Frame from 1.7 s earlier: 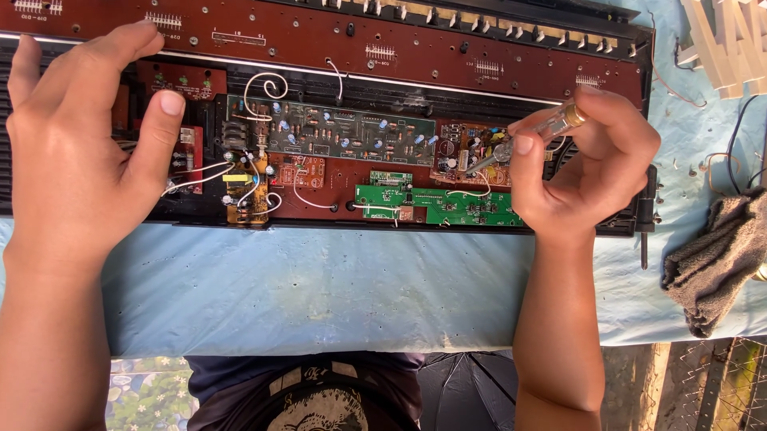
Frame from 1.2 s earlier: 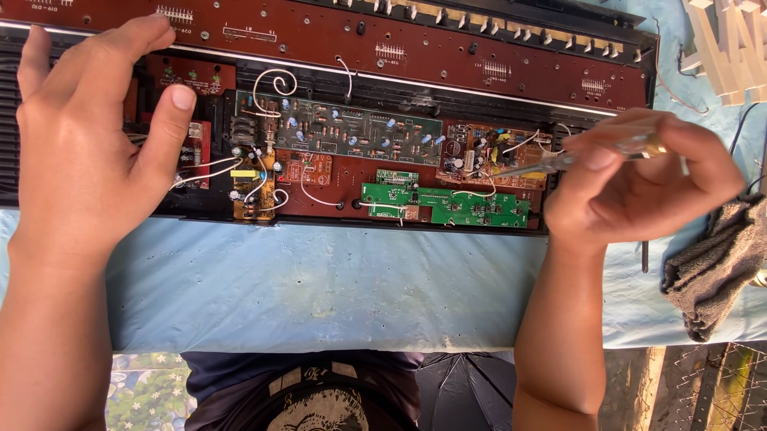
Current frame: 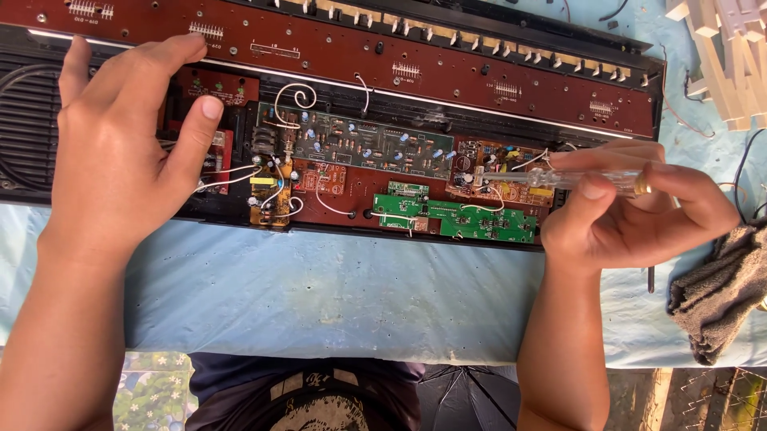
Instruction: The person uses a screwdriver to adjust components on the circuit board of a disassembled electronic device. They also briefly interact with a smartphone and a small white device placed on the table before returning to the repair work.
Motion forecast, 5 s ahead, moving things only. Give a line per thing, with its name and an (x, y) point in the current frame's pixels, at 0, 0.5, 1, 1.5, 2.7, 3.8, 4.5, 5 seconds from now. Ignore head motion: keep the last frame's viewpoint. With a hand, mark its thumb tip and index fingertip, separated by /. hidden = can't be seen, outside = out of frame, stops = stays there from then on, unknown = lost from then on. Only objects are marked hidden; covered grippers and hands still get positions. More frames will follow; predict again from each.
clear-handled screwdriver with brass cap: (563, 180) (551, 152) (541, 151) (551, 160) (443, 212) (459, 186) (464, 157) (467, 144)
left hand: (210, 98)/(199, 48) (208, 101)/(197, 48) (209, 100)/(198, 46) (206, 101)/(196, 49) (327, 241)/(309, 203) (105, 114)/outside (247, 212)/(240, 138) (242, 185)/(200, 182)
right hand: (607, 176)/(652, 180) (576, 148)/(610, 138) (564, 147)/(596, 139) (577, 158)/(610, 148) (500, 238)/(523, 203) (510, 207)/(537, 188) (492, 175)/(528, 164) (496, 172)/(524, 155)

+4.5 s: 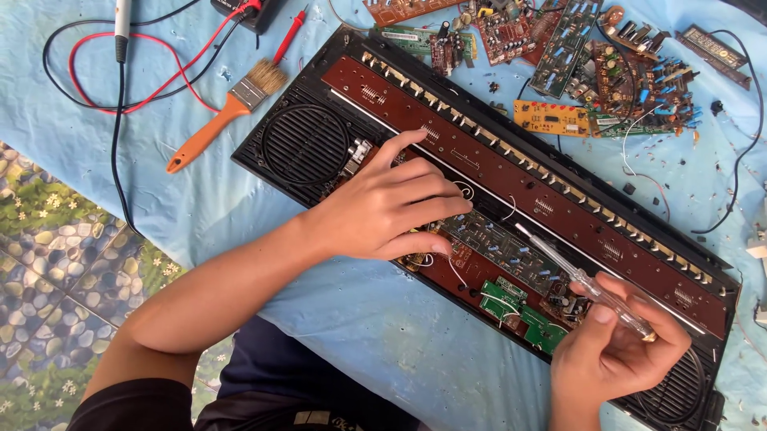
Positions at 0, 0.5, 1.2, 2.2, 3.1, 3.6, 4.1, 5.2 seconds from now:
clear-handled screwdriver with brass cap: (587, 283) (592, 275) (581, 274) (573, 274) (556, 223) (551, 208) hidden (585, 289)
left hand: (453, 251)/(468, 207) (456, 234)/(420, 220) (447, 207)/(410, 201) (410, 184)/(427, 205) unknown
right hand: (609, 305)/(640, 309) (612, 304)/(636, 301) (607, 306)/(627, 301) (594, 311)/(607, 298) (602, 314)/(618, 304) (567, 374)/(575, 375) (580, 348)/(584, 358) (580, 317)/(607, 306)

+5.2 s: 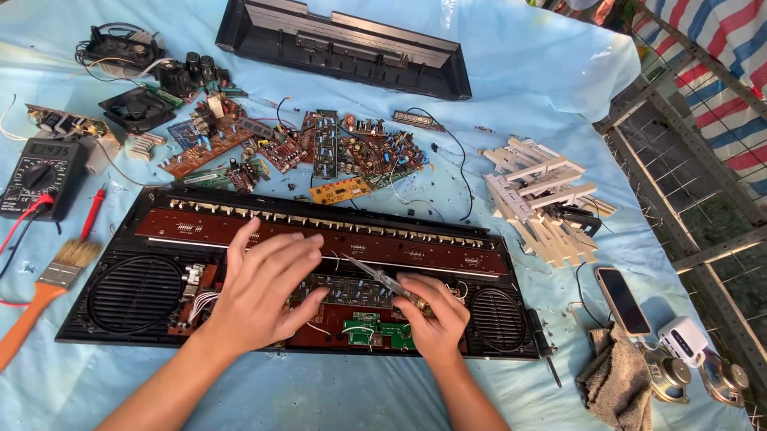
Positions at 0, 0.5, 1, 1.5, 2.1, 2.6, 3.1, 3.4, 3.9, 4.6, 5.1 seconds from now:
clear-handled screwdriver with brass cap: (387, 281) (410, 267) (425, 259) (379, 254) (394, 251) (406, 242) (410, 243) (417, 242) (411, 239) (392, 283) (426, 272)
left hand: (327, 288)/(319, 258) (324, 282)/(324, 253) (318, 280)/(318, 251) (315, 297)/(318, 272) (317, 299)/(320, 271) (317, 300)/(321, 276) (319, 295)/(324, 277) (278, 260)/(281, 242) (249, 240)/(260, 228) (257, 252)/(265, 227) (257, 254)/(264, 229)

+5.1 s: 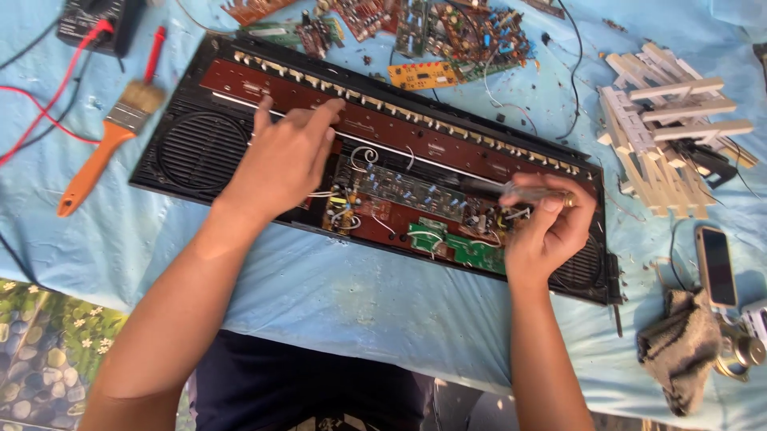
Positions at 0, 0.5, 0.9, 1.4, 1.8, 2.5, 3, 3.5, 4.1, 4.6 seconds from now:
clear-handled screwdriver with brass cap: (527, 195) (371, 74) (353, 68) (355, 71) (347, 69) (349, 60) (347, 59) (344, 58) (341, 59) (347, 57)
left hand: (330, 138)/(340, 110) (305, 141)/(333, 83) (307, 147)/(340, 92) (308, 143)/(338, 98) (341, 116)/(340, 101) (356, 107)/(336, 121) (354, 102)/(340, 118) (354, 105)/(341, 114) (354, 108)/(346, 111) (353, 104)/(335, 115)
right hand: (558, 200)/(545, 181) (373, 52)/(373, 49) (353, 52)/(355, 51) (354, 56)/(357, 60) (342, 61)/(335, 65) (357, 46)/(341, 20) (350, 39)/(351, 45) (352, 37)/(343, 40) (350, 38)/(333, 41) (346, 42)/(344, 35)

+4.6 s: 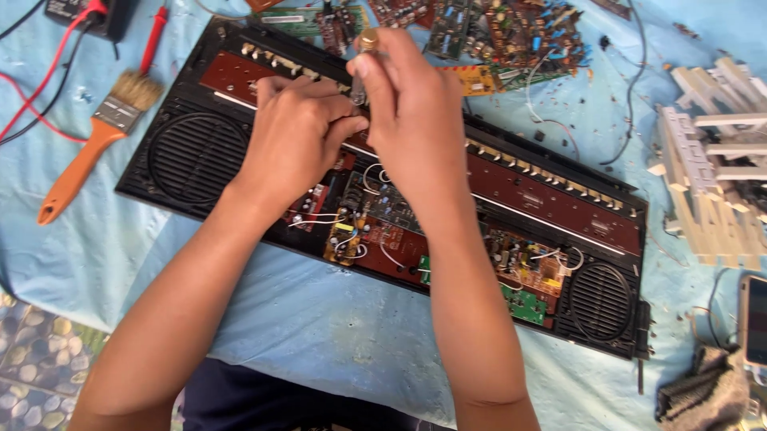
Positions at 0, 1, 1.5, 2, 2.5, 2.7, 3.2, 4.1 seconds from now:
left hand: (365, 120)/(344, 131) (358, 118)/(338, 135) (347, 117)/(332, 138) (361, 124)/(351, 133) stops
right hand: (359, 60)/(358, 48) (363, 61)/(367, 63) (354, 68)/(359, 63) (362, 59)/(357, 52) (366, 62)/(360, 62) (366, 63)/(366, 67) (364, 67)/(354, 59) (366, 64)/(358, 58)

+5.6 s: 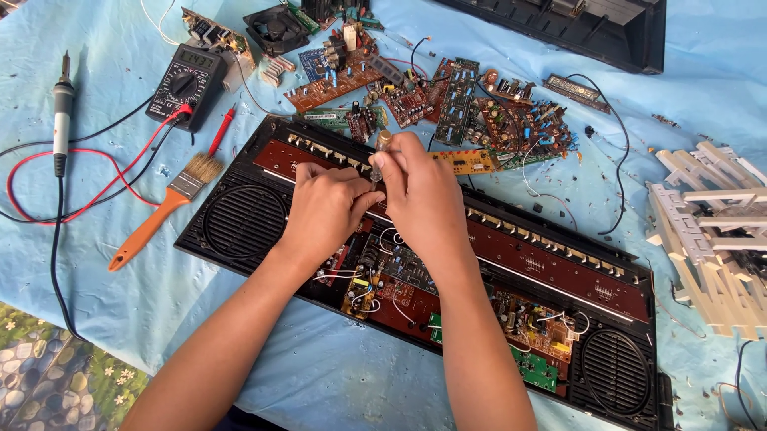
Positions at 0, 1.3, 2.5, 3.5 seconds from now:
clear-handled screwdriver with brass cap: (379, 163) (376, 163) (376, 168) outside
left hand: (378, 195)/(370, 197) (375, 196)/(367, 198) (375, 195)/(367, 199) (374, 257)/(375, 170)
right hand: (383, 155)/(382, 155) (377, 155)/(370, 138) (374, 159)/(384, 157) outside

